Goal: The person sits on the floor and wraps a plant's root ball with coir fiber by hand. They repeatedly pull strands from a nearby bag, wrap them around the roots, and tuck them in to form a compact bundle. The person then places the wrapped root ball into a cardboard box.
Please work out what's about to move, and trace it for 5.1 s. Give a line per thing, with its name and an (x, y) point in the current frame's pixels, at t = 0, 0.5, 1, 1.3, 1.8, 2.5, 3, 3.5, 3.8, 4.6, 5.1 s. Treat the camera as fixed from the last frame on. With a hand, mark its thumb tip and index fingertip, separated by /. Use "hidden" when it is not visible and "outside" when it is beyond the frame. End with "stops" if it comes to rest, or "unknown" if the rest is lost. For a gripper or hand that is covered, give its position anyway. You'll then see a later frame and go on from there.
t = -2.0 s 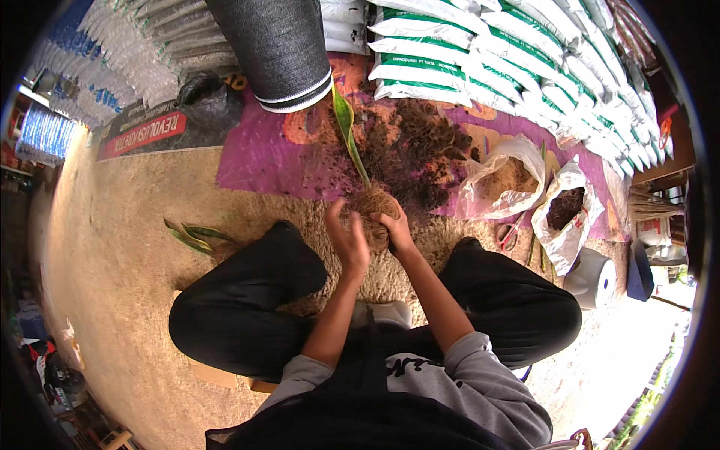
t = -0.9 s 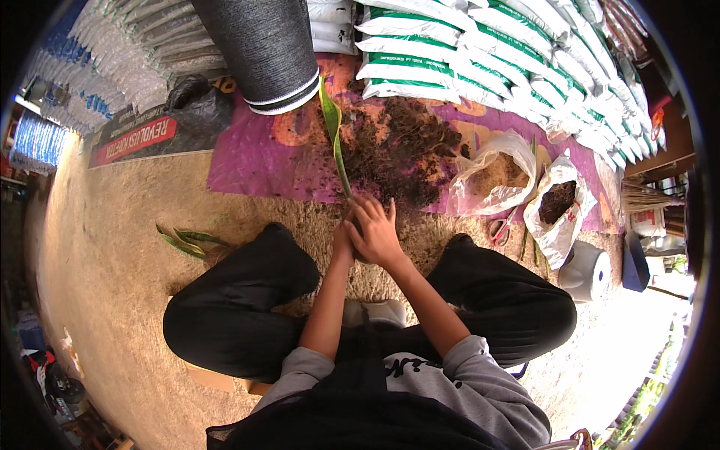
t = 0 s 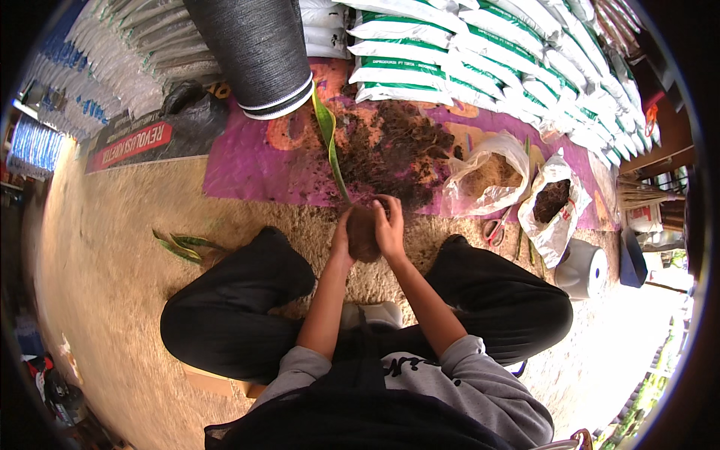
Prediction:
snake plant with coir-wrapped root ball: (361, 227) (370, 209) (373, 217) (375, 219) (374, 209) (360, 220) (363, 226) (365, 224) (364, 225) (365, 227) (371, 220)
left hand: (347, 207)/(363, 207) (348, 190)/(371, 186) (352, 195)/(367, 193) (354, 197)/(366, 198) (343, 214)/(359, 206) (349, 206)/(366, 198) (352, 208)/(369, 203) (352, 209)/(371, 204) (350, 209)/(367, 204) (355, 209)/(367, 206) (348, 209)/(368, 206)
right hand: (380, 203)/(381, 197) (380, 217)/(392, 185) (378, 209)/(378, 196) (375, 217)/(375, 203) (389, 202)/(378, 195) (367, 213)/(368, 193) (370, 223)/(372, 206) (366, 248)/(364, 205) (365, 242)/(364, 206) (374, 212)/(372, 199) (381, 214)/(381, 204)

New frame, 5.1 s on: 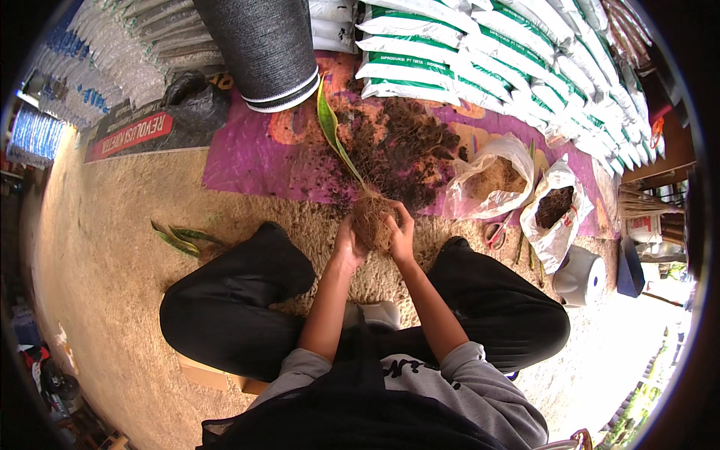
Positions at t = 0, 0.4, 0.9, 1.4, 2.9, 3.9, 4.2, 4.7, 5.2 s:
left hand: (350, 208)/(370, 206) (343, 208)/(365, 200) (356, 205)/(374, 198) (357, 202)/(374, 196) (353, 203)/(376, 194) (355, 205)/(353, 202) (383, 216)/(369, 192) (355, 204)/(359, 202) (353, 206)/(366, 206)
right hand: (384, 215)/(383, 204) (381, 217)/(380, 205) (375, 220)/(380, 198) (397, 213)/(396, 184) (361, 233)/(359, 195) (372, 213)/(375, 196) (366, 213)/(371, 196) (362, 224)/(369, 198) (372, 208)/(371, 196)

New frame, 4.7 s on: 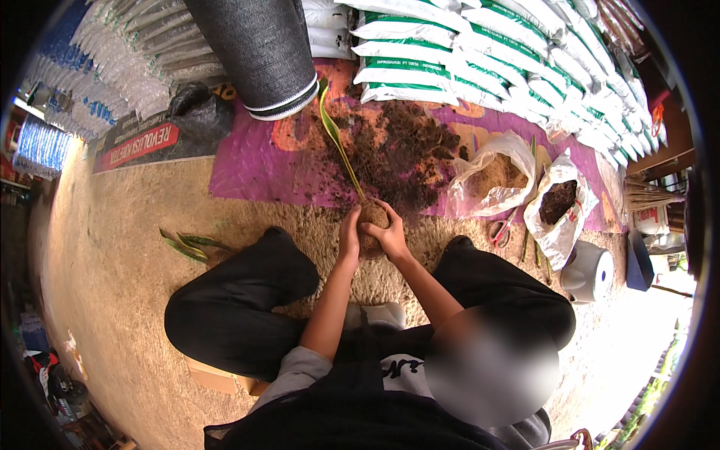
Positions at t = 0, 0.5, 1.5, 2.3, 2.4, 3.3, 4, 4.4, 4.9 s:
snake plant with coir-wrapped root ball: (372, 223) (363, 232) (364, 221) (367, 219) (366, 217) (368, 224) (359, 198) (355, 225) (351, 227)
left hand: (355, 206)/(359, 204) (352, 208)/(366, 207) (347, 207)/(364, 197) (346, 203)/(367, 194) (345, 202)/(365, 191) (348, 206)/(366, 200) (331, 222)/(362, 219) (319, 214)/(355, 204) (338, 213)/(356, 202)
right hand: (362, 225)/(369, 200) (371, 208)/(370, 198) (379, 251)/(384, 192) (371, 219)/(373, 204) (395, 205)/(405, 184) (367, 203)/(361, 199) (362, 188)/(357, 184) (354, 226)/(357, 206) (349, 233)/(351, 199)

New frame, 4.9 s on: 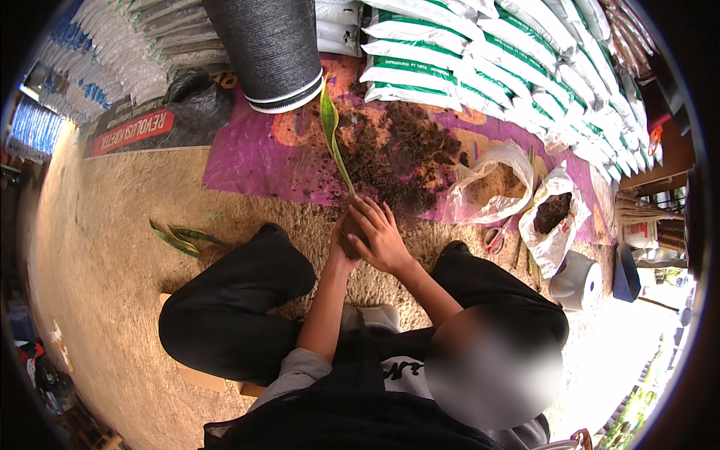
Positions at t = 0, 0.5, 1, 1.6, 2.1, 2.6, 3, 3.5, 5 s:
snake plant with coir-wrapped root ball: (356, 228) (368, 225) (391, 215) (392, 218) (398, 218) (391, 220) (387, 221) (393, 218) (394, 218)
tuft of coir fiber: hidden hidden hidden (489, 189) (496, 192) (487, 188) (490, 189) (511, 184) (531, 183)
left hand: (342, 213)/(360, 203) (351, 208)/(368, 201) (379, 195)/(395, 193) (377, 199)/(393, 193) (381, 198)/(399, 195) (374, 200)/(391, 196) (371, 203)/(389, 201) (376, 199)/(395, 196) (378, 198)/(397, 197)
right hand: (354, 235)/(358, 200) (377, 203)/(374, 192) (492, 193)/(508, 181) (484, 198)/(489, 196) (500, 209)/(504, 202) (487, 190)/(495, 176) (484, 195)/(489, 187) (527, 182)/(523, 167) (561, 170)/(559, 167)

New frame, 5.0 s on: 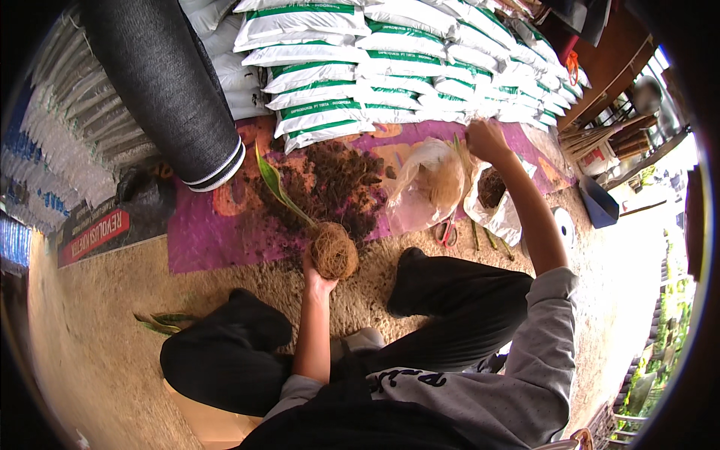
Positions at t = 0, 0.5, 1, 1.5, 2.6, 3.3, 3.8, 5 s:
tuft of coir fiber: (450, 169) (443, 157) (462, 147) (467, 137) (513, 110) (430, 152) (340, 244) (337, 249)
right hand: (474, 145)/(471, 143) (477, 128)/(474, 128) (489, 125)/(492, 126) (493, 115)/(491, 115) (529, 94)/(529, 90) (433, 145)/(431, 133) (363, 263)/(330, 235) (342, 271)/(336, 244)

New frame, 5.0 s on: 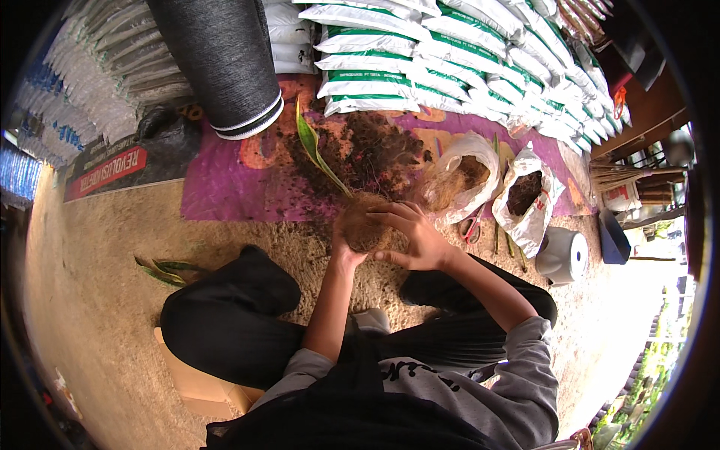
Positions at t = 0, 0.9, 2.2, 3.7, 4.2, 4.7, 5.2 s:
snake plant with coir-wrapped root ball: (364, 223) (361, 222) (352, 225) (333, 231) (329, 232) (335, 236) (335, 235)
left hand: (345, 207)/(369, 200) (345, 206)/(369, 201) (338, 216)/(354, 206) (308, 224)/(328, 217) (309, 224)/(326, 208) (313, 226)/(331, 217) (304, 230)/(322, 221)
right hand: (379, 247)/(377, 217) (397, 241)/(389, 236) (347, 255)/(358, 197) (328, 251)/(339, 208) (319, 258)/(314, 223) (328, 237)/(330, 208) (335, 239)/(337, 213)

